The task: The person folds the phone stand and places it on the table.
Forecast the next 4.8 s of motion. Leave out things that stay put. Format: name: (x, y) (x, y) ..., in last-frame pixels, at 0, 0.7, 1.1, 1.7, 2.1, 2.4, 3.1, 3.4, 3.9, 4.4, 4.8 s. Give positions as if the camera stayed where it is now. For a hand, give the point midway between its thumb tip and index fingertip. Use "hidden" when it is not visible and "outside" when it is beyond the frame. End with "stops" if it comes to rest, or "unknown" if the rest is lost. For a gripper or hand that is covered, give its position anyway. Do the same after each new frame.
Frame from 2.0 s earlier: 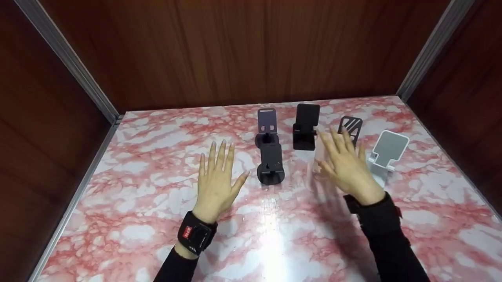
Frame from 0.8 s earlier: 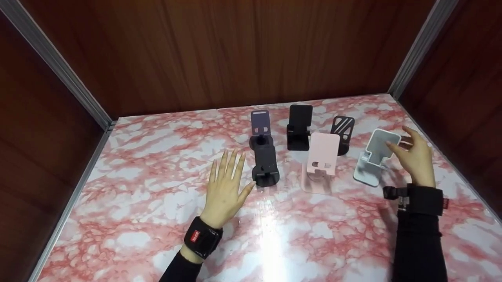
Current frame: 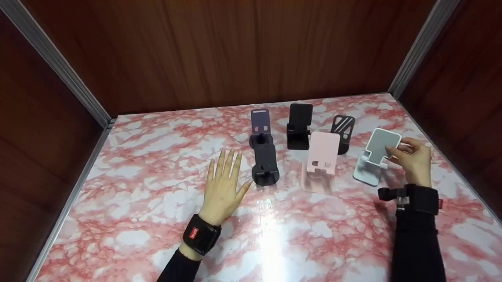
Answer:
white phone stand: (376, 156) (384, 148) (390, 140) (368, 139) (324, 148) (301, 151) (279, 155) stops
left hand: (249, 165) (247, 165) (247, 164) (246, 164) (257, 159) (266, 149) (273, 160) (273, 165) stops
right hand: (393, 142) (401, 133) (410, 124) (389, 121) (344, 128) (318, 130) (292, 134) (287, 136) (283, 139) stops

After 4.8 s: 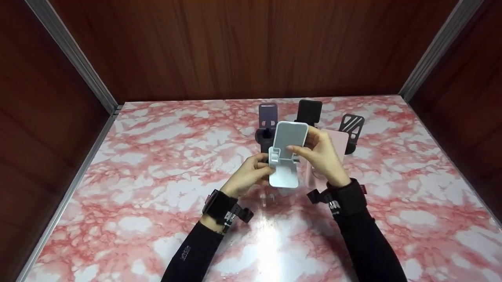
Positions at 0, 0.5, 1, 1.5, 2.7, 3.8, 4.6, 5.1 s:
white phone stand: (287, 154) (286, 156) (283, 157) (280, 156) (270, 146) stops
left hand: (279, 161) (281, 162) (277, 156) (276, 147) (264, 145) (264, 147) (262, 148) (263, 144)
right hand: (292, 137) (293, 137) (288, 143) (284, 147) (288, 134) (285, 143) stops

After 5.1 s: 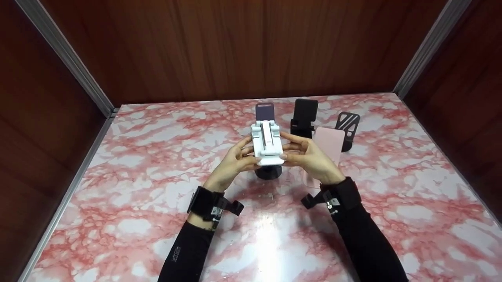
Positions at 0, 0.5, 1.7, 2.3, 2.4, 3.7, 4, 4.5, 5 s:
white phone stand: (267, 143) (278, 141) (363, 141) (375, 158) (375, 158) (379, 164) stops
left hand: (261, 143) (251, 132) (221, 150) (220, 154) unknown
right hand: (284, 142) (296, 140) (382, 143) (392, 159) (392, 159) (394, 165) (393, 167) (397, 167) (394, 139)

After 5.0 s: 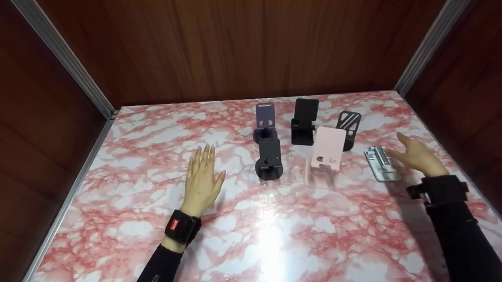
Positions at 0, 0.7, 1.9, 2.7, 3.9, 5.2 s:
black slotted phone stand with round base: (347, 129) (347, 129) (346, 130) (352, 103) (298, 141) (271, 157)
left hand: (222, 156) (237, 159) (247, 160) (247, 161) (271, 148) (265, 156)
right hand: (396, 137) (367, 123) (357, 126) (369, 99) (317, 133) (292, 154)

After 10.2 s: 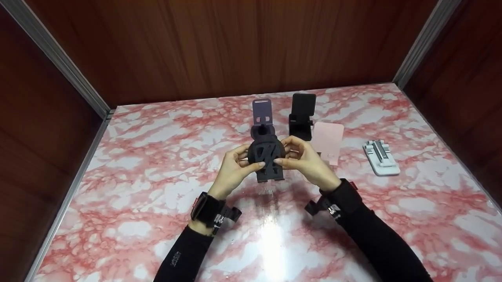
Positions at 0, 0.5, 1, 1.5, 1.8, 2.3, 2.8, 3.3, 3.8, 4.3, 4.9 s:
black slotted phone stand with round base: (267, 159) (268, 159) (267, 160) (268, 158) (268, 158) (283, 155) (326, 144) (369, 140) (367, 155) (356, 160) (353, 161)
left hand: (266, 151) (267, 152) (267, 153) (267, 152) (268, 151) (265, 145) (247, 146) (229, 153) unknown
right hand: (281, 152) (281, 153) (281, 154) (281, 150) (282, 150) (298, 147) (341, 135) (386, 134) (382, 143) (368, 148) (360, 153)

